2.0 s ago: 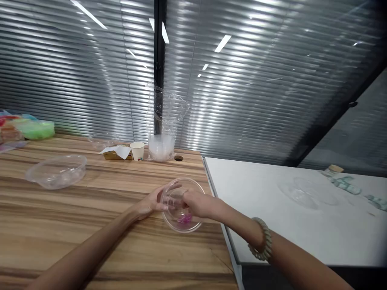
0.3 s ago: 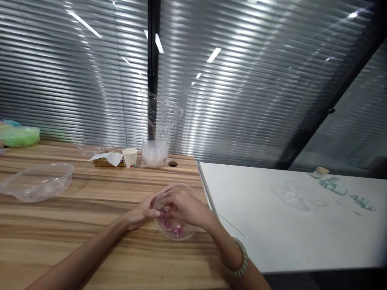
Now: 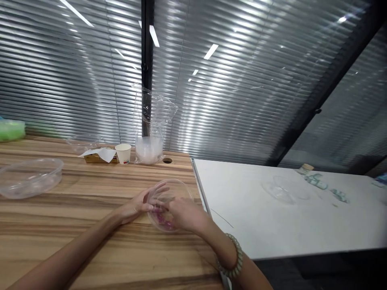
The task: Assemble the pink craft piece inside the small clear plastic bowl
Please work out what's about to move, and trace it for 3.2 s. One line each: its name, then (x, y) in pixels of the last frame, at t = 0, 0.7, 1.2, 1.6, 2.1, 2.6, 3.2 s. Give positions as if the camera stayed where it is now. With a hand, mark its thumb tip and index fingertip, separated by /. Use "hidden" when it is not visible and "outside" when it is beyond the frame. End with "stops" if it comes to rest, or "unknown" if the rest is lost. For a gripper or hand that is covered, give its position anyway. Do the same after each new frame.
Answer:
pink craft beads: (163, 219) (158, 219) (162, 218) (166, 219) (161, 218) (173, 222) (173, 222)
right hand: (169, 221)/(160, 213) (159, 223)/(159, 226) (162, 223)/(162, 225) (166, 217)/(165, 219) (157, 218)/(156, 213) (173, 214)/(170, 218) (176, 203)/(172, 205)

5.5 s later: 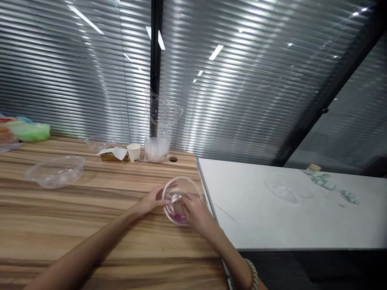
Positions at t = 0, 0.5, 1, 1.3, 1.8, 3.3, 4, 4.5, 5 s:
small clear plastic bowl: (183, 201) (172, 200) (171, 193) (171, 193) (174, 191) (177, 193) stops
pink craft beads: hidden (174, 215) (173, 208) (173, 208) (175, 203) (175, 206) (174, 205) stops
left hand: (170, 202)/(177, 180) (163, 183)/(170, 179) (159, 178)/(166, 181) (159, 178)/(167, 181) (160, 182)/(166, 172) (166, 188)/(170, 176) (168, 190)/(170, 176) stops

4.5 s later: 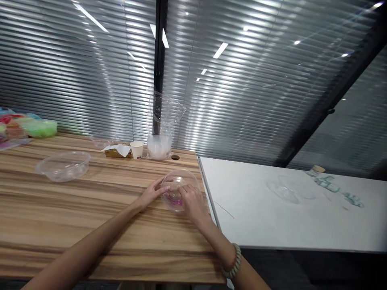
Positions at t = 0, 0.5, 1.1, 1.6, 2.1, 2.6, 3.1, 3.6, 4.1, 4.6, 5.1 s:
right hand: (182, 195)/(178, 195) (181, 194)/(178, 197) (184, 197)/(178, 198) (181, 199)/(176, 200) (180, 198)/(175, 197) (178, 196)/(175, 199) (179, 197)/(176, 199) (178, 197)/(177, 199) (179, 196)/(175, 198) (177, 196)/(173, 197) (174, 198)/(170, 199)

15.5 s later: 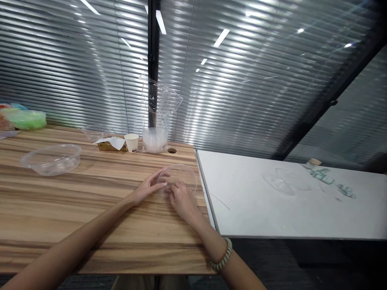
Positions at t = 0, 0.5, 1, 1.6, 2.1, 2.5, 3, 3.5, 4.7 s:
small clear plastic bowl: (178, 184) (178, 184) (178, 185) (178, 184) (176, 183) (174, 182) (172, 182) (170, 183) (170, 184)
left hand: (167, 183)/(169, 168) (167, 184)/(169, 168) (167, 185)/(168, 168) (166, 185)/(169, 168) (165, 181)/(166, 166) (163, 178)/(165, 165) (162, 176)/(163, 164) stops

